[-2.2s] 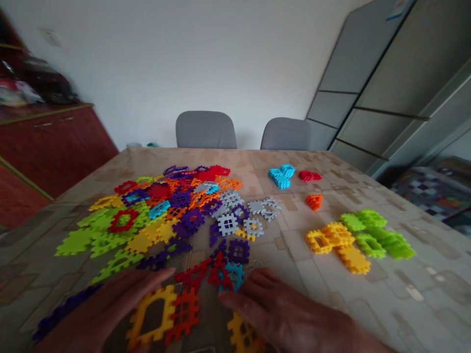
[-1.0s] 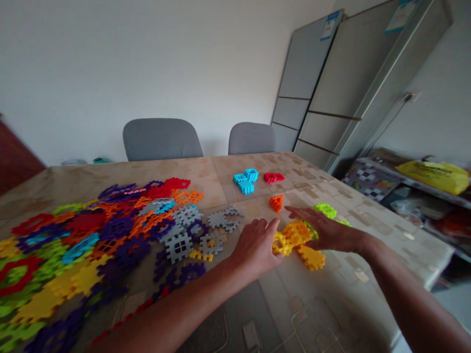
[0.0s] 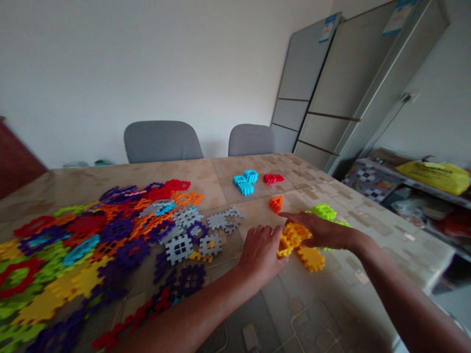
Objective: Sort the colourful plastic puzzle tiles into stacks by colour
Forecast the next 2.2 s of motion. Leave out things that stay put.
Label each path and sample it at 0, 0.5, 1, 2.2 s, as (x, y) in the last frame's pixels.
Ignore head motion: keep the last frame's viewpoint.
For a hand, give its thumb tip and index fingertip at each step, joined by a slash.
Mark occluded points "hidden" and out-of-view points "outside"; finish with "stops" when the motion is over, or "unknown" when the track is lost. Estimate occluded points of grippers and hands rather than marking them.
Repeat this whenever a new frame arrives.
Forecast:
yellow frame tile: (284, 244) (281, 245) (280, 246) (274, 249)
purple window tile: (191, 278) (191, 278) (191, 278) (178, 282)
left hand: (285, 258)/(281, 234) (275, 265)/(275, 235) (280, 271)/(276, 238) outside
right hand: (302, 244)/(279, 216) (307, 240)/(281, 214) (298, 237)/(284, 212) (181, 328)/(159, 299)

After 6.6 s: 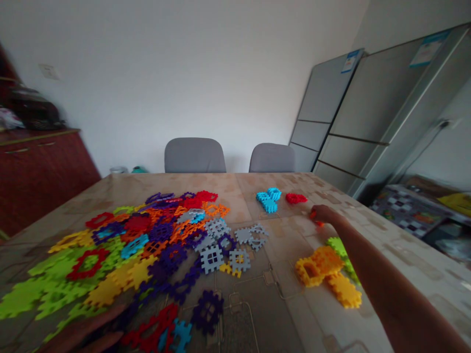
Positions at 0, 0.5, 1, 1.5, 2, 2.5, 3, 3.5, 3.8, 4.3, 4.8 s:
purple window tile: (208, 311) (208, 311) (208, 311) (208, 311) (211, 333) (231, 323) (234, 326) (238, 322) (226, 337) hidden hidden
right hand: (307, 218)/(308, 214) (311, 212)/(312, 208) (288, 215)/(280, 208) outside/(182, 344) outside/(198, 299) (239, 314)/(227, 282) (243, 352)/(218, 298) (238, 346)/(223, 279) outside/(213, 291) outside/(188, 325) outside/(173, 343)

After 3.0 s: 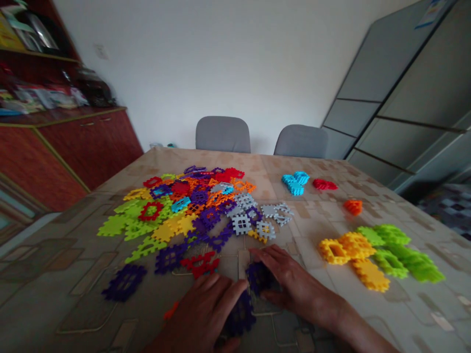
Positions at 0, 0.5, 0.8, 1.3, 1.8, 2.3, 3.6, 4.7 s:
purple window tile: (240, 313) (235, 306) (233, 293) (232, 301) stops
left hand: (228, 335)/(247, 286) (230, 327)/(246, 286) (230, 303)/(239, 266) (189, 232)/(196, 222) (200, 234)/(209, 215) (203, 231)/(207, 233) (203, 224)/(214, 209) (216, 314)/(219, 298)
right hand: (267, 296)/(247, 253) (263, 291)/(253, 241) (254, 301)/(245, 247) (247, 324)/(227, 265) (230, 339)/(215, 275) (241, 281)/(230, 267) (253, 244)/(242, 233) (223, 218)/(224, 210)

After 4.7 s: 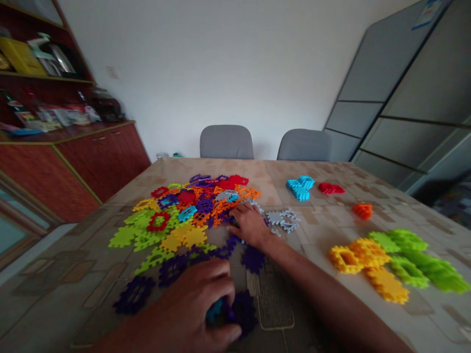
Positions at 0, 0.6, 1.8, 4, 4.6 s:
purple window tile: (135, 294) (135, 294) (135, 294) hidden (178, 293)
purple frame tile: (234, 220) (248, 235) (275, 286) (287, 290) (282, 298)
left hand: (226, 328)/(228, 312) outside/(254, 289) (226, 341)/(247, 288) unknown
right hand: (229, 226)/(230, 219) (256, 246)/(249, 225) (287, 305)/(264, 268) (298, 317)/(280, 283) (294, 283)/(289, 282)

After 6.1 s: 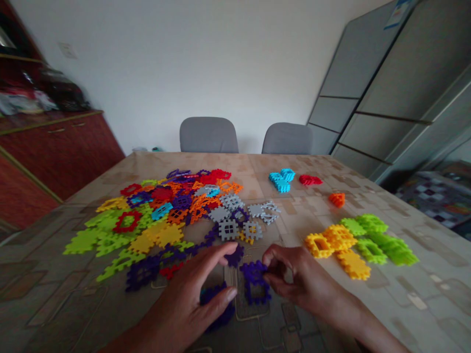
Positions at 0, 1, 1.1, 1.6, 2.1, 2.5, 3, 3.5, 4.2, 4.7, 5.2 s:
purple window tile: (255, 272) (254, 285) (255, 285) (254, 285) (257, 286) (256, 291) (255, 291) (255, 291) (255, 291) (256, 290) (268, 255)
purple window tile: (143, 274) (143, 274) (143, 274) (143, 274) (143, 274) (143, 274) (148, 271) (131, 259) (216, 301) (217, 306) (216, 309)
left hand: (226, 284)/(234, 249) (210, 319)/(230, 279) (209, 320)/(230, 278) (210, 321)/(232, 281) (210, 322)/(233, 283) (215, 335)/(236, 283) (140, 287)/(168, 243) (134, 263)/(153, 222) (205, 323)/(217, 268) (197, 331)/(228, 281) (204, 341)/(230, 282)
right hand: (267, 280)/(265, 278) (263, 309)/(250, 277) (263, 318)/(247, 274) (257, 315)/(244, 275) (259, 313)/(249, 277) (263, 313)/(246, 281) (257, 288)/(244, 272) (258, 279)/(245, 271) (256, 284)/(245, 269) (262, 316)/(241, 274) (267, 267)/(259, 244)

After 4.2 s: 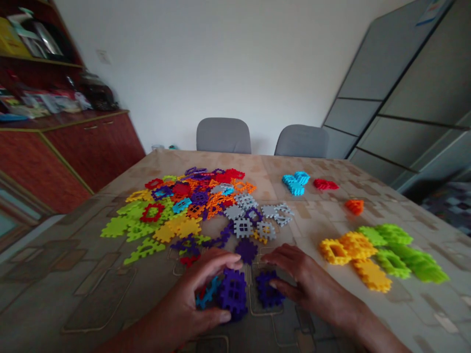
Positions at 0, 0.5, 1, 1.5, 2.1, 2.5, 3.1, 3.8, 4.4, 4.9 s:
purple window tile: (269, 288) (269, 288) (282, 255) (272, 270) (232, 297) (234, 301) (232, 297) stops
purple frame tile with rounded hole: (253, 215) (253, 215) (253, 215) (253, 215) (253, 215) (253, 215) (253, 215) (253, 215) (249, 219) (268, 280)
left hand: (223, 311)/(234, 261) (214, 319)/(244, 276) (220, 329)/(244, 277) (211, 330)/(236, 271) (216, 319)/(231, 265) (224, 331)/(245, 273) (224, 316)/(239, 267) (204, 255)/(213, 240) (191, 240)/(199, 232) (219, 258)/(242, 245)
right hand: (270, 281)/(260, 267) (275, 314)/(256, 270) (282, 267)/(274, 243) (270, 284)/(263, 252) (252, 294)/(245, 261) (278, 318)/(259, 278) (276, 306)/(262, 277) (266, 226)/(258, 215) (252, 213)/(251, 215) (281, 283)/(279, 290)

